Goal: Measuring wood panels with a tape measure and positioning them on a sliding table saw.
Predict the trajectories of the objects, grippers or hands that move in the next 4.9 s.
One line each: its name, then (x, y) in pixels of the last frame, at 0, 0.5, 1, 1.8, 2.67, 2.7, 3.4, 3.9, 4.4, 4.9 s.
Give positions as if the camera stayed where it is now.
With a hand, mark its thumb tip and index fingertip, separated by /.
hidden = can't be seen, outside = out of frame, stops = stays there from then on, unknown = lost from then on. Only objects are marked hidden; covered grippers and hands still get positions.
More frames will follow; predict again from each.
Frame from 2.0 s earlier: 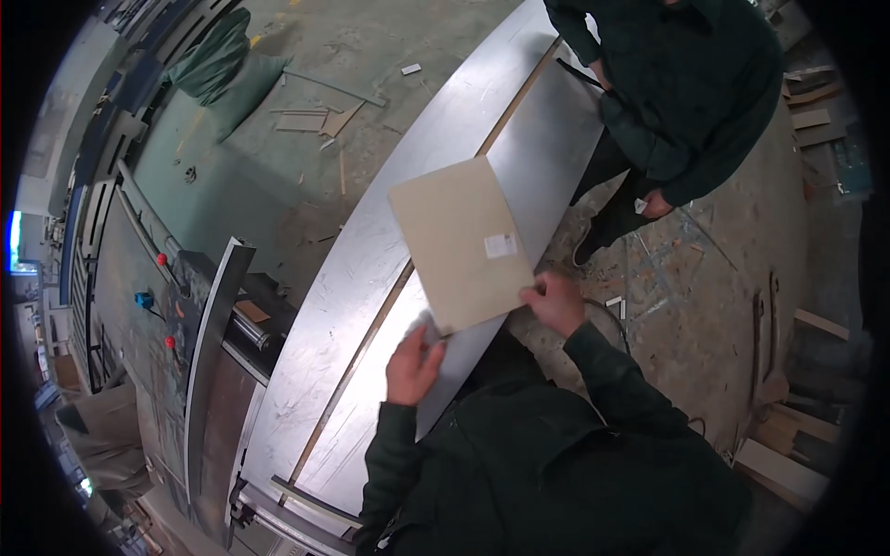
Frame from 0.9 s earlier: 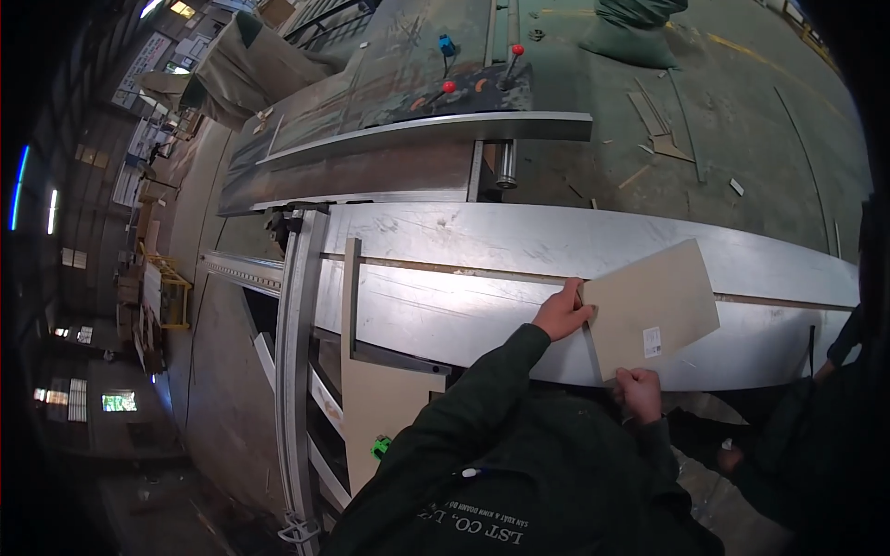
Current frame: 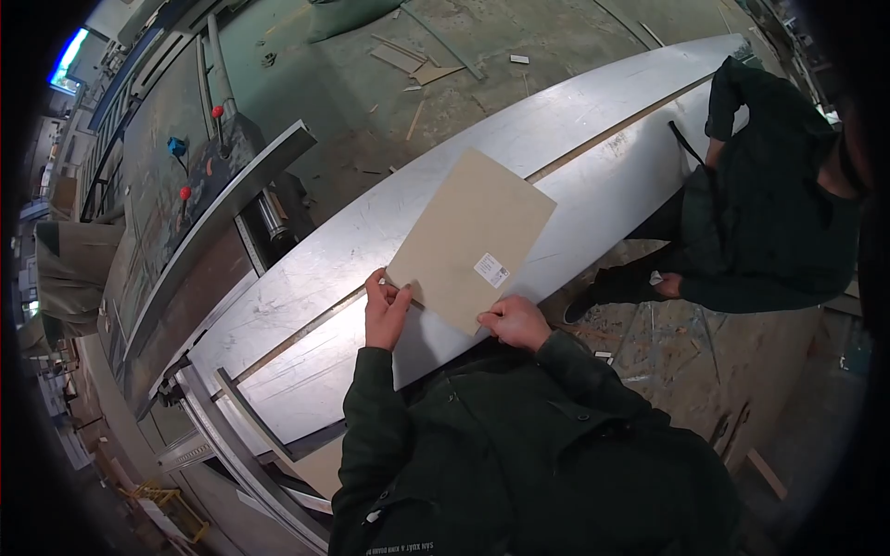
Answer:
small beige wood panel with white label: (470, 239) (469, 240) (470, 238) (465, 233) (414, 278) stops
left hand: (408, 289)/(386, 271) (410, 294)/(385, 270) (414, 309)/(401, 301) (431, 320)/(417, 319) (210, 275)/(210, 276) (199, 267)/(200, 270) (182, 236)/(184, 242) (183, 238)/(184, 245) (183, 239)/(184, 246) (172, 231)/(178, 249)
right hand: (484, 319)/(487, 322) (485, 317)/(490, 327) (506, 307)/(514, 314) (524, 286)/(533, 292) (287, 116)/(313, 110) (270, 111)/(295, 103) (233, 92)/(251, 87) (244, 120)/(253, 115) (232, 117)/(248, 109) (295, 116)/(307, 120)

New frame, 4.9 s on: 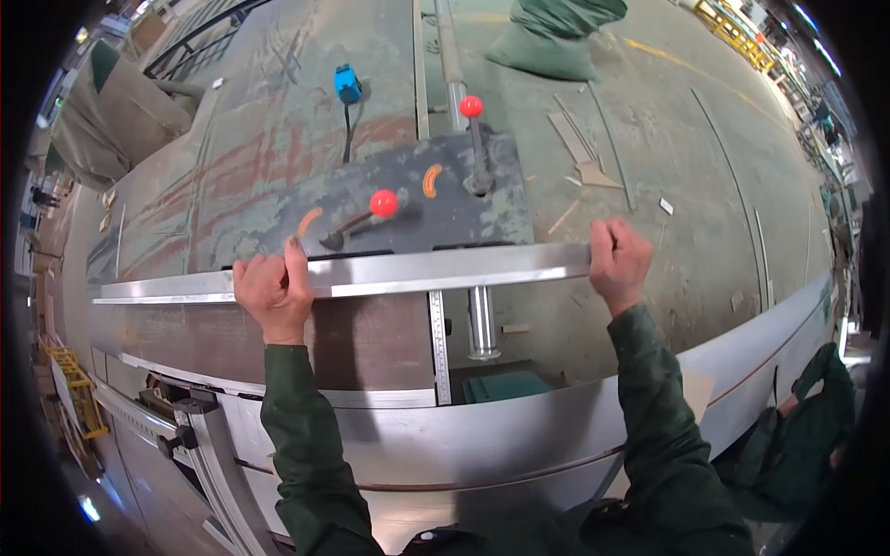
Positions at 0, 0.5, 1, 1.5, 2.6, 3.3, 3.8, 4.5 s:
aluminium rip fence with dark base: (378, 272) (377, 239) (373, 240) (369, 240) (375, 244) (371, 254) stops
left hand: (293, 237)/(290, 276) (302, 197)/(294, 238) (275, 232)/(261, 258) (267, 232)/(250, 257) (273, 238)/(255, 264) (273, 246)/(281, 251) (304, 261)/(304, 229) (316, 188)/(294, 186)
right hand: (598, 220)/(603, 233) (585, 195)/(586, 198) (565, 199)/(580, 219) (569, 207)/(574, 225) (569, 203)/(584, 224) (524, 182)/(538, 188) (537, 191)/(552, 215) (528, 150)/(530, 168)

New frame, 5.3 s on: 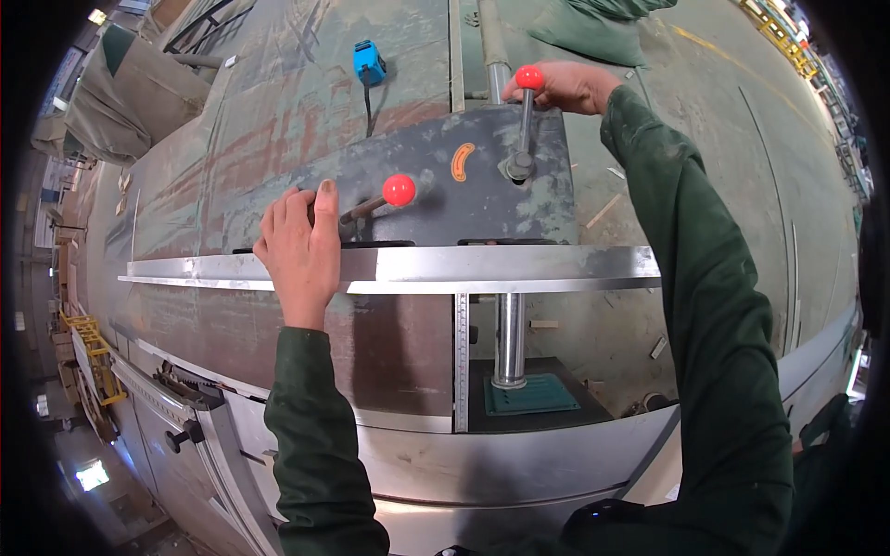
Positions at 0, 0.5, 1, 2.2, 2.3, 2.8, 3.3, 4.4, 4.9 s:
locking lever with red ball knob: (527, 103) (527, 103) (527, 103) (527, 103) (527, 103) (527, 103) (527, 103) (558, 165) (539, 173)
left hand: (328, 192)/(313, 200) (319, 195)/(315, 200) (307, 204)/(304, 219) (323, 235)/(306, 274) (319, 234)/(307, 270) (341, 255)/(342, 243) (343, 252)/(345, 260) (353, 242)/(353, 259) (354, 244)/(351, 262)
right hand: (498, 83)/(509, 101) (504, 88)/(508, 100) (498, 91)/(505, 106) (498, 92)/(501, 99) (500, 91)/(503, 99) (498, 97)/(501, 104) (499, 88)/(514, 96) (571, 135)/(574, 130) (537, 158)/(562, 174)

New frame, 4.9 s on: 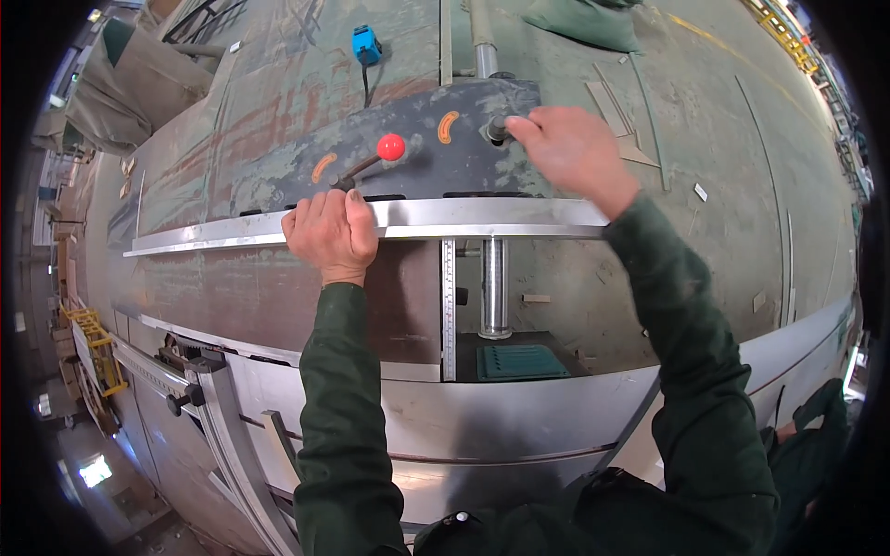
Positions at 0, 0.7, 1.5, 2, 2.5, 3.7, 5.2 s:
small beige wood panel with white label: (642, 450) (642, 450) (642, 450) hidden hidden (585, 445) (249, 320)
aluminium rip fence with dark base: (394, 217) (388, 220) (404, 201) (341, 184) (331, 194) (352, 173) (352, 173)
locking lever with red ball knob: (512, 131) (512, 94) (514, 147) (499, 177) stops
left hand: (351, 200)/(349, 218) (336, 210)/(331, 188) (347, 185)/(337, 179) (363, 178)/(344, 188) (357, 181)/(337, 171) (496, 453)/(471, 443) (293, 340)/(280, 346)
right hand: (515, 123)/(540, 138) (468, 39)/(509, 67) (539, 136)/(548, 162) (546, 102)/(549, 88) (519, 85)/(533, 50) (646, 439)/(670, 416) (332, 282)/(328, 269)

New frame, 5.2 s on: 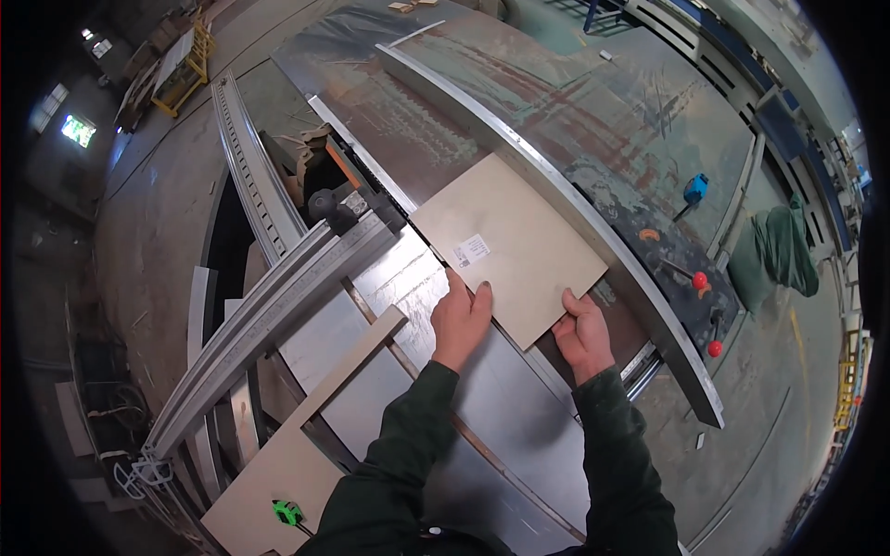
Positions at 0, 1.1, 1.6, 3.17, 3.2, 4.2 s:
small beige wood panel with white label: (509, 247) (517, 248) (522, 394) (512, 401) stops
left hand: (485, 288)/(450, 273) (474, 289)/(451, 264) (458, 412)/(445, 407) (455, 417)/(442, 413) stops
right hand: (568, 288)/(562, 276) (559, 290)/(552, 281) (661, 416)/(652, 425) (713, 269)/(720, 277) stops

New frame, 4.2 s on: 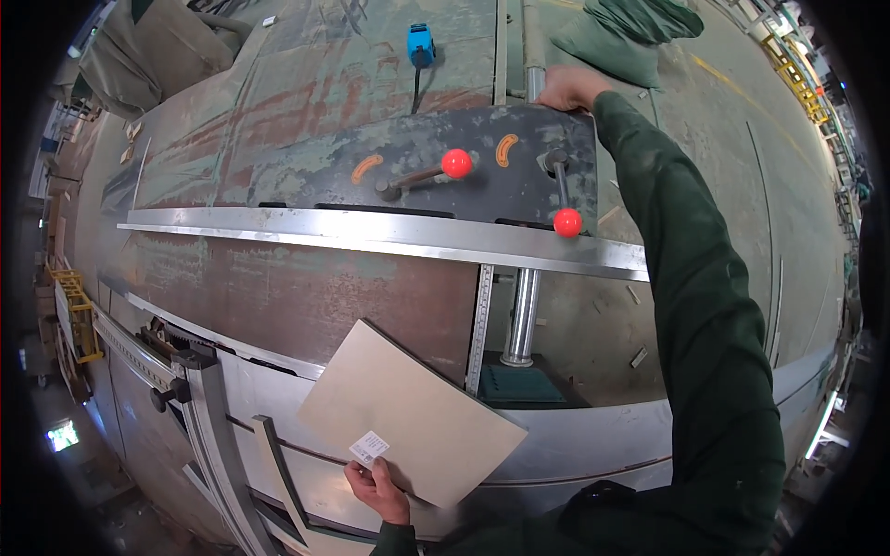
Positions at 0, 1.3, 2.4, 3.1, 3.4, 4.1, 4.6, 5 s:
small beige wood panel with white label: (410, 414) (418, 408) (283, 304) (283, 300) (283, 303) (271, 302) (269, 302) (264, 301)
aluminium rip fence with dark base: (396, 234) (396, 234) (396, 234) (396, 234) (396, 234) (396, 234) (342, 182) (341, 178)
left hand: (375, 460)/(370, 460) (393, 447)/(387, 448) (291, 360)/(278, 348) (293, 358)/(268, 355) (276, 360)/(260, 352) (273, 353)/(255, 348) (272, 350)/(254, 351) (265, 348)/(250, 348)
right hand: (533, 105)/(552, 95) (636, 140)/(631, 147) (352, 297)/(347, 285) (364, 312)/(367, 310) (585, 84)/(599, 102) (570, 95)/(579, 94) (564, 94)/(592, 94) (574, 100)/(577, 102)

